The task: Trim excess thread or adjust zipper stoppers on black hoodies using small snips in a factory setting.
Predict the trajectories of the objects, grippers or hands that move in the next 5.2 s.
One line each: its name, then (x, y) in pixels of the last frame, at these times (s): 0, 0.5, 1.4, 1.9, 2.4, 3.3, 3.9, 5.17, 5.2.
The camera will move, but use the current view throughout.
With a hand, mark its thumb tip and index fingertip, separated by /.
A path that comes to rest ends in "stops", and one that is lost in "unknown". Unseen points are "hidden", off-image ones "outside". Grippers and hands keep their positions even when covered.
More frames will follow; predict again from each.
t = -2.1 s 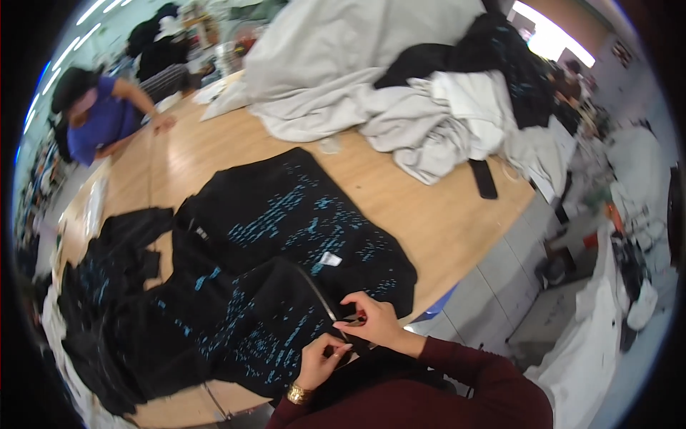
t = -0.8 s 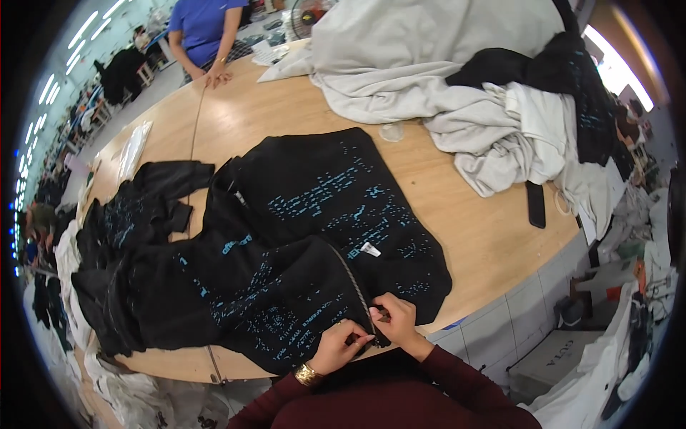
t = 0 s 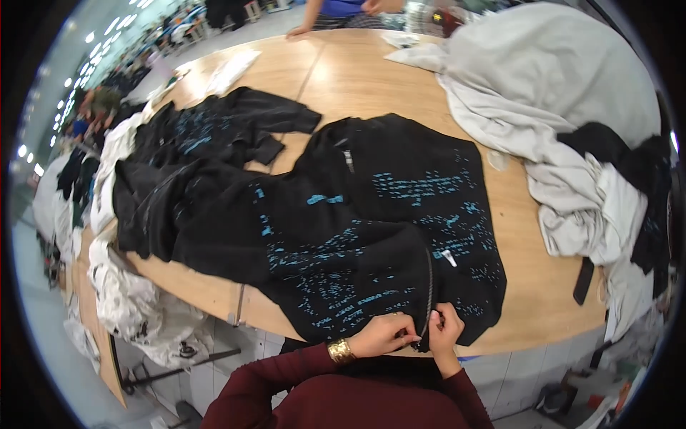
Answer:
black zip hoodie with blue print: (359, 225) (354, 229) (368, 227) (384, 240) (389, 243) (354, 231) (354, 238) (398, 241) (398, 242)
small red-handled thread snips: (441, 321) hidden hidden (442, 349) (447, 348) (454, 338) hidden (443, 349) (443, 349)
left hand: (417, 339)/(409, 334) (418, 345)/(414, 339) (428, 329)/(425, 322) (416, 357)/(408, 336) (422, 349)/(410, 326) (428, 345)/(445, 322) (431, 347)/(444, 325) (433, 336)/(438, 335) (434, 336)/(439, 335)
right hand: (432, 311)/(436, 311) (435, 303)/(438, 306) (445, 324)/(447, 325) (423, 343)/(424, 339) (428, 340)/(433, 337) (436, 330)/(441, 330) (439, 341)/(444, 346) (442, 352)/(449, 350) (441, 352)/(449, 351)

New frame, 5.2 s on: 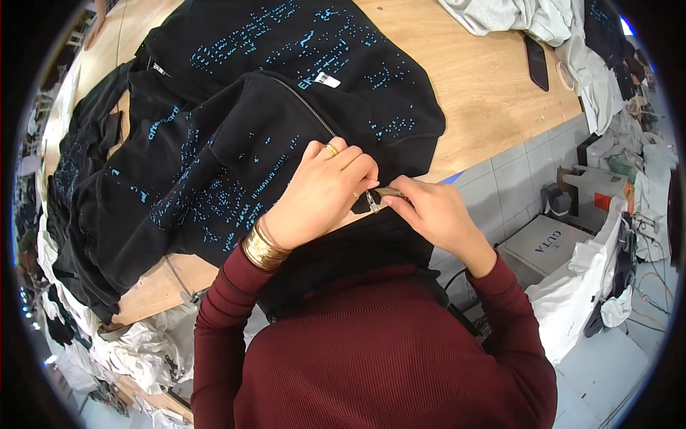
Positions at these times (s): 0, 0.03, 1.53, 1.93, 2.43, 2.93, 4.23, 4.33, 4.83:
black zip hoodie with blue print: (230, 102) (230, 103) (240, 101) (237, 98) (229, 92) (217, 110) (197, 139) stops
small red-handled thread snips: (390, 194) (389, 194) (378, 187) (381, 190) (388, 189) (361, 102) (327, 136) (333, 135) (335, 142)
left hand: (363, 184)/(366, 180) (364, 184)/(367, 180) (365, 178)/(359, 173) (371, 180)/(364, 174) (375, 182)/(364, 177) (281, 161)/(279, 161) (298, 186)/(284, 161) (297, 188)/(287, 173) (288, 184)/(289, 180)
right hand: (390, 200)/(400, 192) (390, 200)/(400, 193) (383, 196)/(398, 190) (381, 196)/(395, 190) (391, 196)/(404, 187) (337, 110)/(348, 105) (300, 157)/(301, 159) (301, 155)/(302, 158) (304, 155)/(308, 156)

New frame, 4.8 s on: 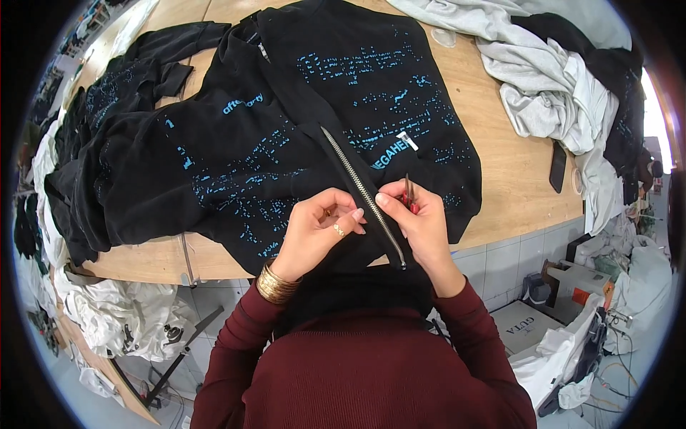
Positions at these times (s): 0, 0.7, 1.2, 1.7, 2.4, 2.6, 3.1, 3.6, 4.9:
black zip hoodie with blue print: (300, 139) (299, 140) (300, 139) (300, 139) (302, 139) (304, 138) (298, 139) (293, 135) (287, 131)
small red-handled thread snips: (408, 194) (397, 212) (397, 212) (399, 239) (434, 236) (404, 228) (379, 188) (357, 155) (385, 155)
left hand: (357, 214)/(355, 211) (358, 218)/(355, 212) (359, 218)/(358, 211) (358, 215)/(360, 212) (357, 211)/(361, 210) (359, 212)/(363, 210) (346, 216)/(348, 216) (331, 196)/(331, 187) (344, 167)/(322, 144)
right hand: (380, 195)/(379, 197) (390, 215)/(401, 206) (389, 213)/(401, 205) (376, 225)/(375, 207) (404, 231)/(405, 212) (377, 215)/(376, 203) (452, 261)/(456, 262) (336, 156)/(344, 153) (355, 162)/(350, 162)

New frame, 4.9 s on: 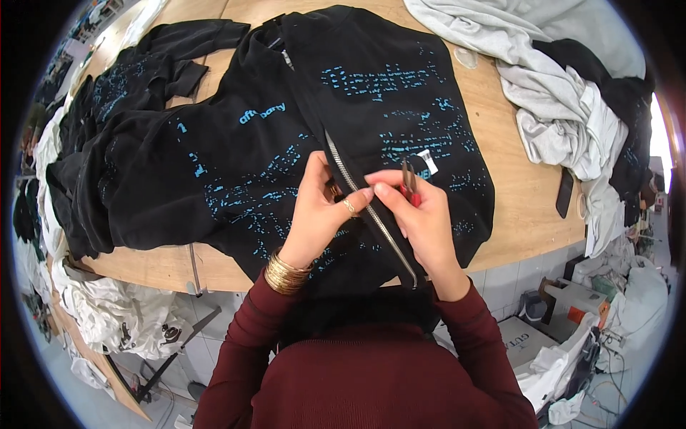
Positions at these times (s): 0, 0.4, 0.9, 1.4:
small red-handled thread snips: (411, 183) (438, 256) (430, 222) (424, 197)
left hand: (370, 192)/(347, 165) (372, 172)/(352, 151) (366, 170)/(348, 159) (373, 177)/(351, 162)
right hand: (381, 188)/(375, 187) (412, 259)/(417, 258) (399, 222)/(400, 215) (393, 211)/(390, 210)

